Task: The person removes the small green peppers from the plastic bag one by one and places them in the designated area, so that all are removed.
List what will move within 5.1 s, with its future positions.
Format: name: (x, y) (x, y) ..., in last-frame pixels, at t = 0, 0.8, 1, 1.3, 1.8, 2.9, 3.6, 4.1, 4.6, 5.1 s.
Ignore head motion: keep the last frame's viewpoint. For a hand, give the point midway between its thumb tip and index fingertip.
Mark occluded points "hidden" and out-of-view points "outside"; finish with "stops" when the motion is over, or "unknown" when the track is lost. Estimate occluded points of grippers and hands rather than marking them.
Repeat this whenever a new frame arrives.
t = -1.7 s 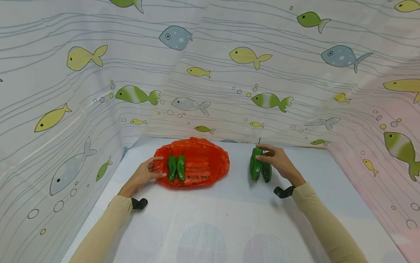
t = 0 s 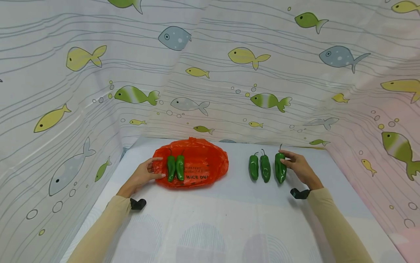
right hand: (277, 156) (275, 157) (275, 157) (276, 156) (274, 148) (223, 150) (195, 152) (179, 156) (175, 159) (173, 161)

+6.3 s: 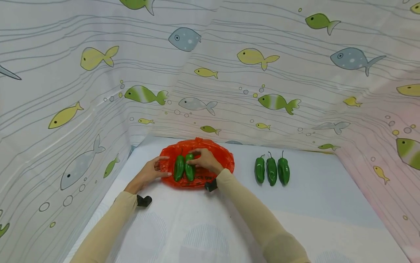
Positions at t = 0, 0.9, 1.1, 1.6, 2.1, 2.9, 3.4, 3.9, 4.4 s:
small green pepper: (190, 167) (194, 169) (196, 169) (201, 167) (210, 166) (224, 165) (233, 167) (245, 165) (259, 165)
right hand: (183, 159) (187, 159) (189, 160) (194, 156) (203, 155) (218, 155) (227, 156) (240, 156) (256, 155)

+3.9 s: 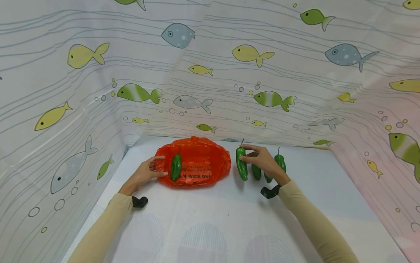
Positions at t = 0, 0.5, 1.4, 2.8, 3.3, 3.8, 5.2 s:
small green pepper: (241, 164) (256, 163) (283, 167) (291, 169) stops
right hand: (237, 154) (253, 152) (282, 156) (289, 159) (288, 159) (290, 160) (257, 147)

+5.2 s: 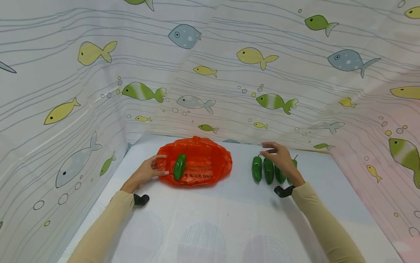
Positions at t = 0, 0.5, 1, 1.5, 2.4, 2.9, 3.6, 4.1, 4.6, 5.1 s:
right hand: (258, 149) (238, 149) (213, 155) (195, 158) (176, 159) (173, 159) (173, 160) (173, 158) (173, 157) (177, 156)

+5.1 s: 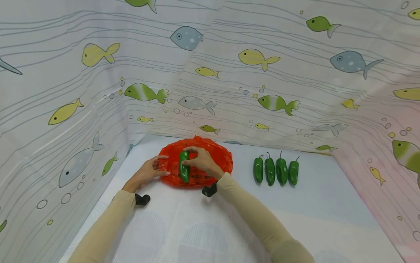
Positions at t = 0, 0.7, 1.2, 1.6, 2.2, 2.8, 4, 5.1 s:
small green pepper: (184, 167) (191, 167) (196, 165) (202, 164) (214, 162) (227, 161) (253, 162) (282, 165)
right hand: (178, 157) (184, 158) (190, 155) (196, 154) (208, 153) (221, 151) (248, 152) (281, 156)

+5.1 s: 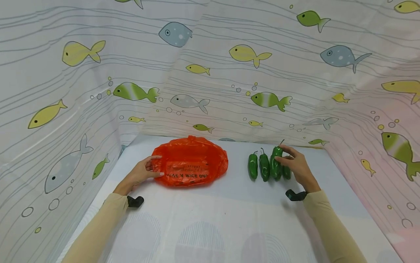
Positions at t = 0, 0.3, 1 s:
small green pepper: (276, 161) (284, 162) (299, 166)
right hand: (274, 152) (283, 153) (298, 156)

